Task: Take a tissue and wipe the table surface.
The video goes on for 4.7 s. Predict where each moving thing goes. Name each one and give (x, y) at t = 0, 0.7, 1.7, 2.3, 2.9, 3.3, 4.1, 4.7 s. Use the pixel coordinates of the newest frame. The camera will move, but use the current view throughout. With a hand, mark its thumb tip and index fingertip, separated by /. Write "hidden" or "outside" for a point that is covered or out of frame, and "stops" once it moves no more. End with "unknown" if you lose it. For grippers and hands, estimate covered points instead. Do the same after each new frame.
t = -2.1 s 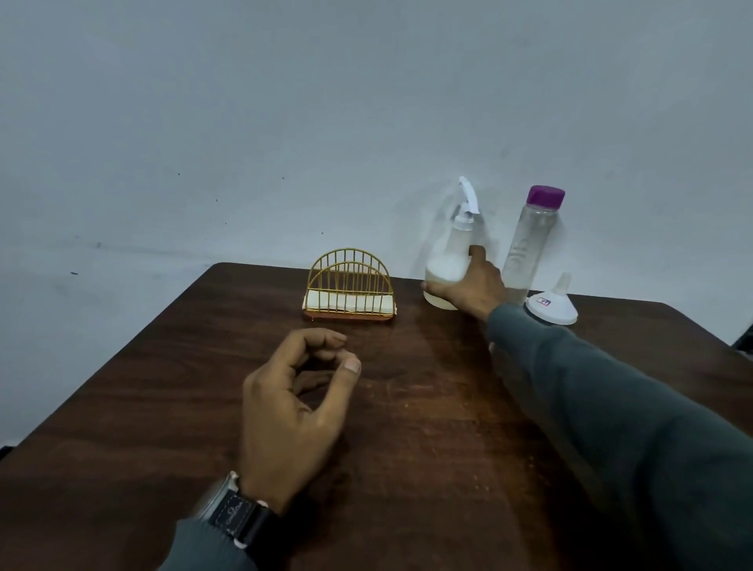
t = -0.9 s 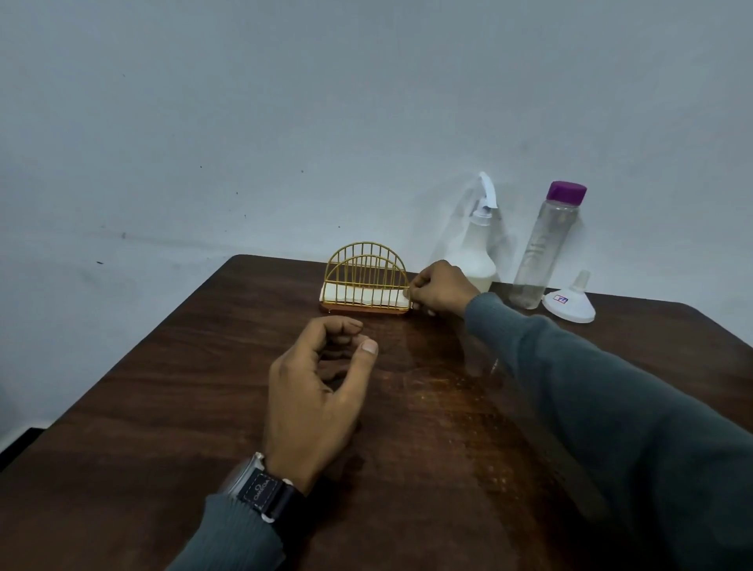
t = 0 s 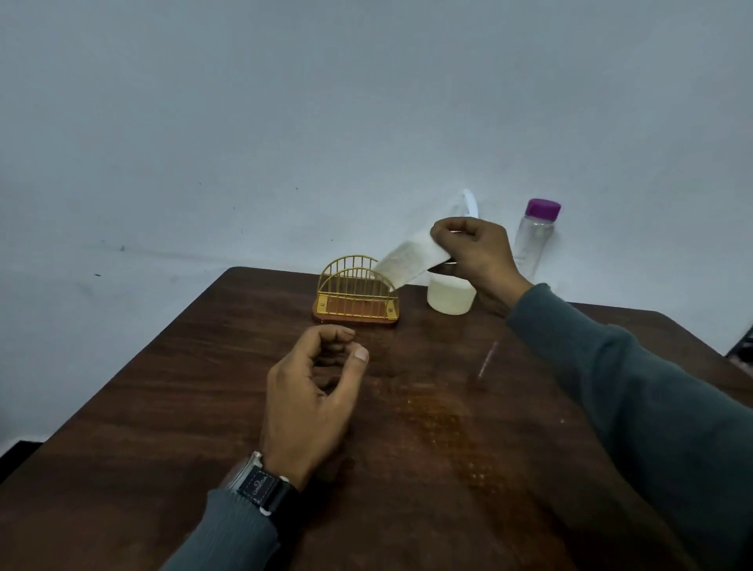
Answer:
white paper tissue: (411, 259) hidden hidden hidden hidden hidden outside (387, 394)
left hand: (361, 349)/(355, 335) (573, 442)/(520, 382) (539, 454)/(466, 354) (554, 461)/(479, 361) (512, 433)/(462, 360) (476, 443)/(439, 382) (316, 356)/(312, 328) (301, 354)/(301, 340)
right hand: (432, 232)/(432, 234) (566, 361)/(543, 381) (611, 436)/(599, 412) (570, 429)/(579, 401) (578, 427)/(561, 424) (578, 431)/(568, 425) (406, 521)/(400, 443) (341, 386)/(341, 353)

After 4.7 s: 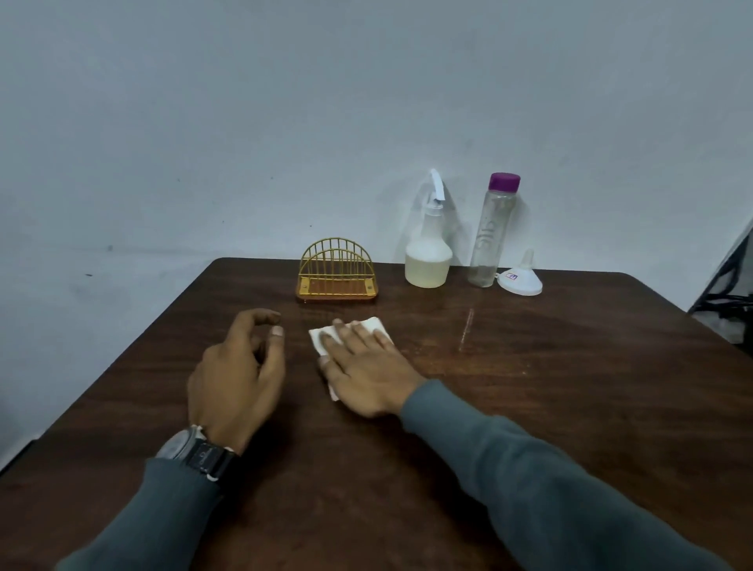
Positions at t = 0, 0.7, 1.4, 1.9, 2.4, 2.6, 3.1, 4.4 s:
white paper tissue: (347, 351) (374, 347) (417, 349) (426, 341) (453, 374) (486, 341) (497, 374) (559, 530)
left hand: (279, 328)/(278, 317) (290, 328)/(285, 311) (318, 327)/(306, 310) (355, 323)/(331, 299) (371, 319)/(355, 297) (360, 321)/(340, 293) (367, 327)/(358, 300) (337, 333)/(324, 307)
right hand: (321, 356)/(321, 329) (342, 352)/(346, 325) (384, 351)/(391, 324) (393, 342)/(399, 318) (420, 377)/(422, 342) (457, 340)/(460, 317) (462, 373)/(466, 341) (515, 556)/(492, 452)

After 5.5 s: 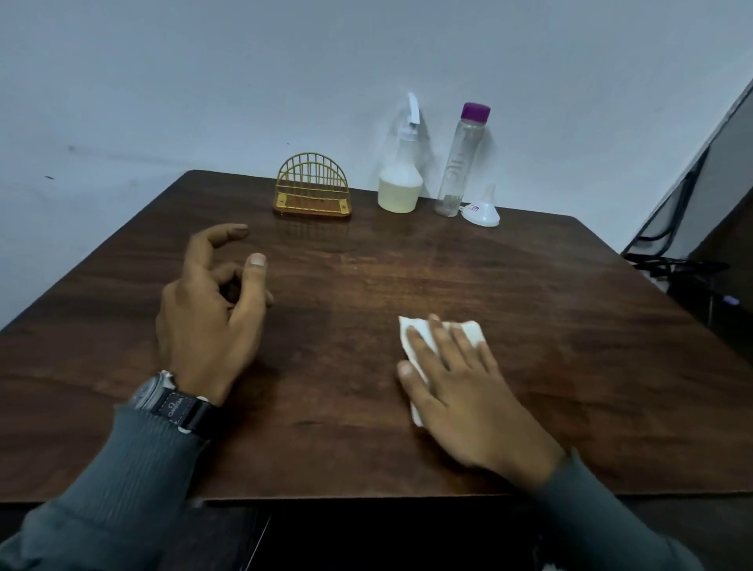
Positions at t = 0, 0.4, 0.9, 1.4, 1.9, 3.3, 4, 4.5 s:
white paper tissue: (441, 359) (335, 386) (368, 412) (315, 264) (501, 268) (391, 409) outside outside
left hand: (257, 251)/(243, 222) (230, 242)/(213, 212) (201, 239)/(183, 207) (265, 204)/(253, 183) (275, 227)/(264, 206) (339, 322)/(337, 294) outside outside
right hand: (402, 364)/(408, 322) (283, 400)/(290, 336) (318, 422)/(333, 399) (284, 272)/(293, 247) (477, 264)/(483, 253) (383, 391)/(387, 351) (748, 501)/(745, 511) outside

